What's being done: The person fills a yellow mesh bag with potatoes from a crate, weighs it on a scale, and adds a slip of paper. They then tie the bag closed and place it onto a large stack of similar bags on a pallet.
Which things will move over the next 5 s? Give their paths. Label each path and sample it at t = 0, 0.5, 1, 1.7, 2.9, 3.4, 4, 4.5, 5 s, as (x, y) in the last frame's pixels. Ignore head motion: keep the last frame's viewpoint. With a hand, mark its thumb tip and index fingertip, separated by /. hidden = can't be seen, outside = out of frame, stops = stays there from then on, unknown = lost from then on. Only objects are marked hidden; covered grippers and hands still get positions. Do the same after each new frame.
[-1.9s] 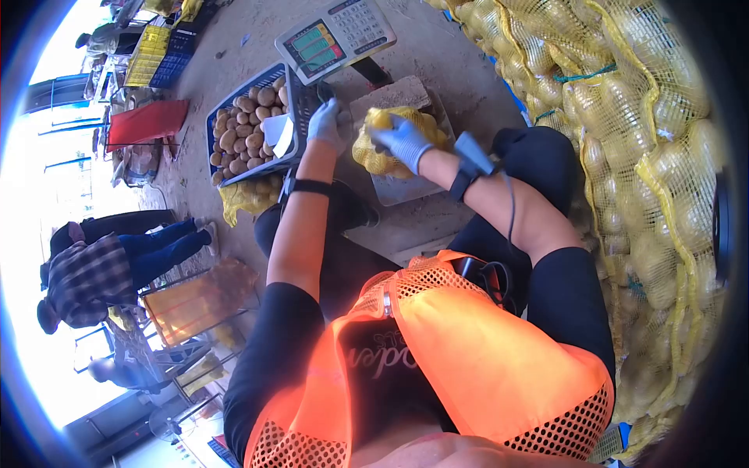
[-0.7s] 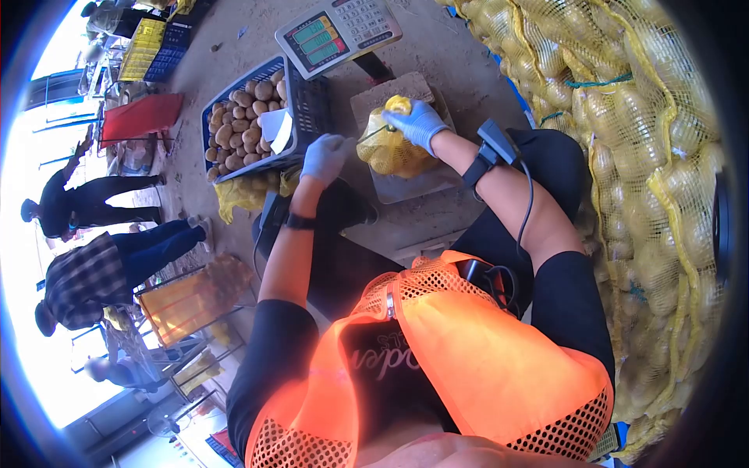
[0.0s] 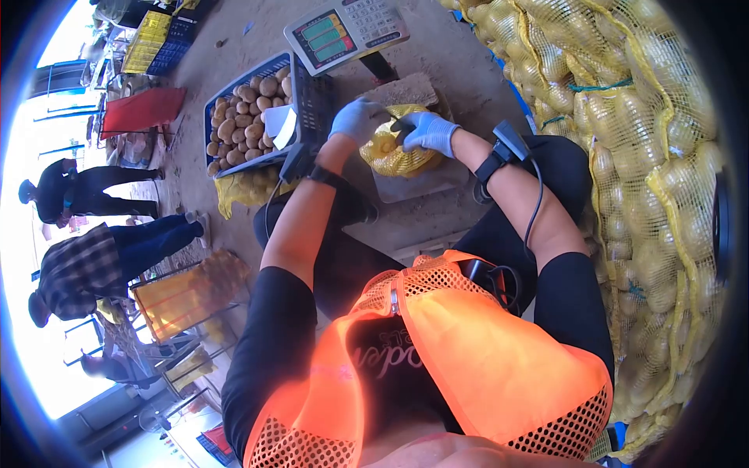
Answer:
yellow mesh bag of potatoes: hidden (300, 177) (300, 177) (300, 177) (300, 177) (300, 177) (300, 177) (286, 204) (301, 200)
left hand: (385, 118)/(384, 113) (403, 153)/(399, 147) (390, 130)/(389, 126) (391, 151)/(392, 151) (368, 151)/(418, 102) unknown
right hand: (396, 147)/(394, 134) (392, 123)/(399, 121) (393, 114)/(398, 122) (385, 124)/(392, 125) unknown

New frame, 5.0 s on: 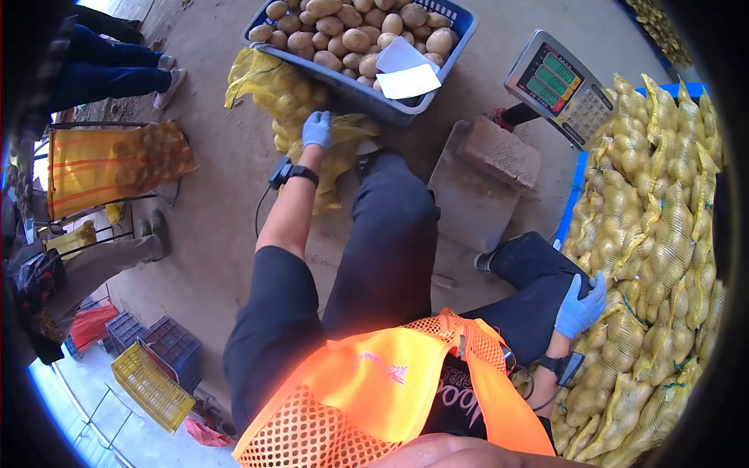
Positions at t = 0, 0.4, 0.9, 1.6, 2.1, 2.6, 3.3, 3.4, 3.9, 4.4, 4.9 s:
yellow mesh bag of potatoes: (337, 152) (306, 195) (302, 327) outside (563, 260) (560, 218) (577, 232) (579, 234) (556, 216) (537, 212) (532, 199)
left hand: (328, 115)/(326, 117) (254, 156)/(264, 157) (205, 277)/(216, 271) unknown
right hand: (582, 276)/(601, 272) (576, 275)/(593, 268) (364, 294)/(349, 274) unknown

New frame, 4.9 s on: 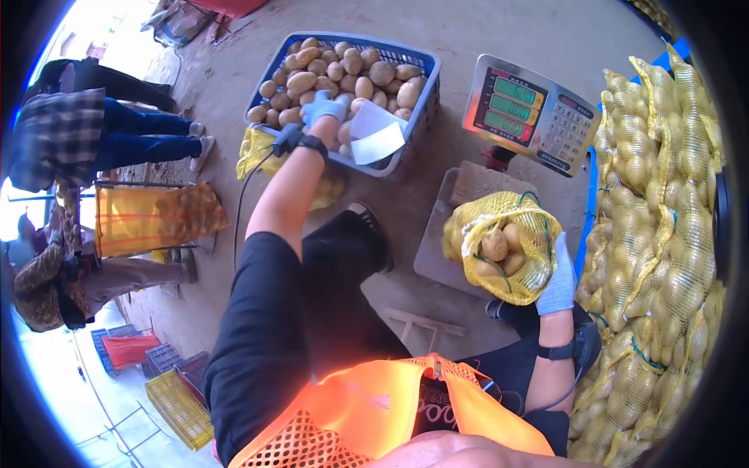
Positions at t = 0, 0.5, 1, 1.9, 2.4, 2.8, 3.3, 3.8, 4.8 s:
yellow mesh bag of potatoes: (501, 246) (499, 243) (502, 245) (504, 249) (526, 272) (515, 263) (514, 256) (496, 258) (504, 261)
handful of three potatoes: hidden hidden hidden (350, 93) (562, 307) (537, 282) (523, 306) stops
left hand: (352, 100)/(333, 97) (376, 114)/(354, 101) (389, 101)/(375, 91) (351, 75)/(352, 76) (515, 225)/(531, 258) (525, 253)/(524, 232) (521, 273)/(530, 251) (435, 152)/(430, 136) (419, 160)/(397, 139)
right hand: (563, 235)/(539, 227) (557, 226)/(538, 222) (559, 231)/(541, 227) (563, 237)/(543, 227) (559, 244)/(544, 235) (566, 243)/(557, 238) (569, 244)/(567, 236) (608, 265)/(609, 245) (565, 250)/(561, 246)

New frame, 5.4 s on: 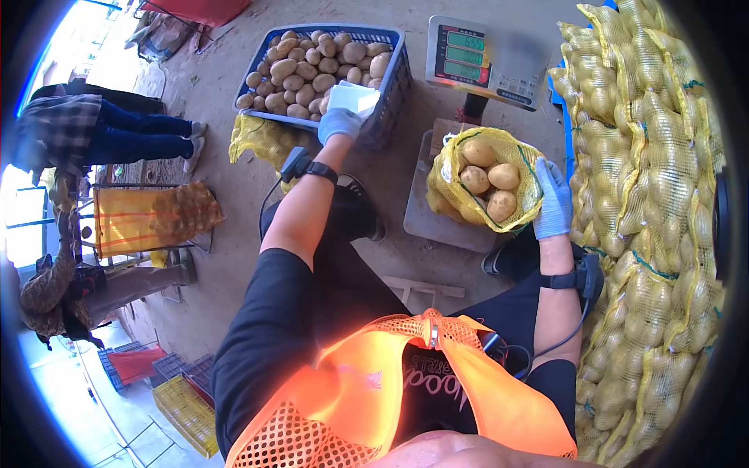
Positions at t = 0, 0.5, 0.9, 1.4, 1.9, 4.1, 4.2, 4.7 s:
yellow mesh bag of potatoes: (482, 178) (486, 180) (486, 180) (482, 186) (445, 204) (488, 175) (488, 176) (468, 164)
white paper slip: (349, 101) (355, 94) (495, 189) (499, 189) (484, 188) hidden hidden hidden
left hand: (357, 118)/(350, 118) (353, 84)/(346, 85) (473, 198)/(480, 192) (478, 209)/(481, 184) (470, 191)/(459, 157) (488, 274)/(498, 263) (477, 288)/(488, 279) (495, 191)/(502, 186)
right hand: (539, 164)/(534, 161) (535, 162)/(530, 161) (534, 167)/(531, 167) (516, 196)/(530, 174) (580, 191)/(574, 211) (452, 177)/(465, 162) (452, 179)/(466, 162) (422, 177)/(428, 167)

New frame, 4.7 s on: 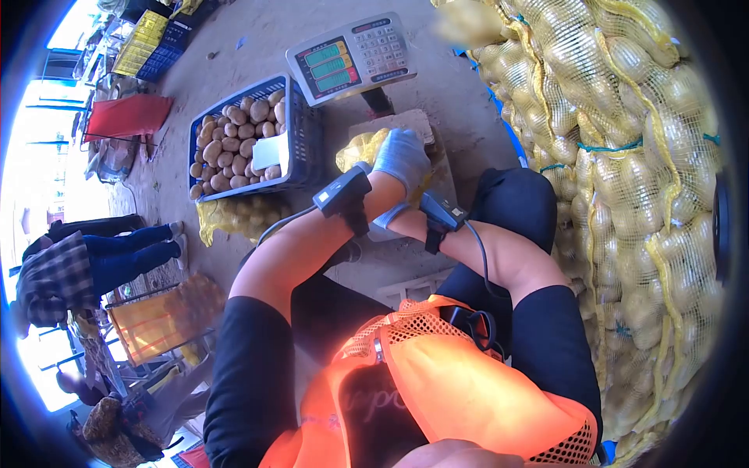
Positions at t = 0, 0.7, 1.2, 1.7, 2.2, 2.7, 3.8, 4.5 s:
yellow mesh bag of potatoes: (374, 158) (385, 183) (381, 181) (377, 183) (373, 177) (371, 184) stops
left hand: (404, 168)/(411, 160) (359, 156)/(360, 151) (330, 136)/(336, 141) (309, 148)/(318, 155) (329, 119)/(339, 125) (333, 125)/(342, 128) (353, 189)/(353, 184) (350, 152)/(346, 143)
right hand: (347, 189)/(350, 178) (358, 137)/(353, 163) (363, 167)/(366, 159) (358, 178)/(346, 140) (356, 174)/(349, 147) (362, 169)/(360, 163) (350, 126)/(346, 142) (364, 164)/(348, 145)

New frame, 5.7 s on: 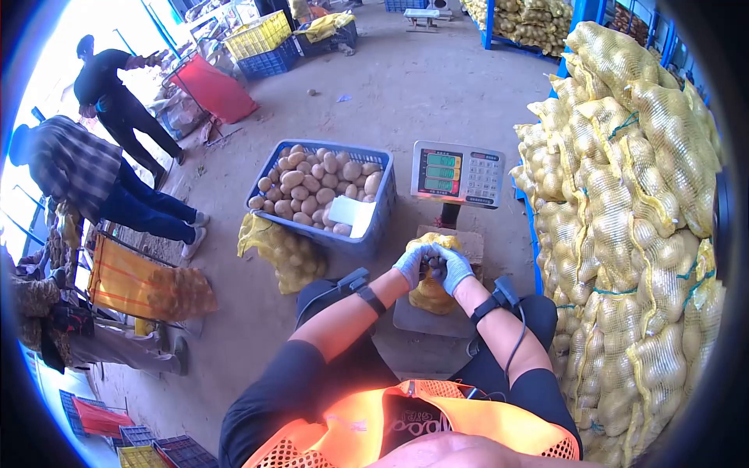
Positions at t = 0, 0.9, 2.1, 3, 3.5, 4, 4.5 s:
yellow mesh bag of potatoes: (283, 252) (283, 252) (283, 252) (283, 252) (282, 253) (288, 262) (295, 276)
left hand: (431, 250)/(435, 253) (436, 266)/(439, 278) unknown

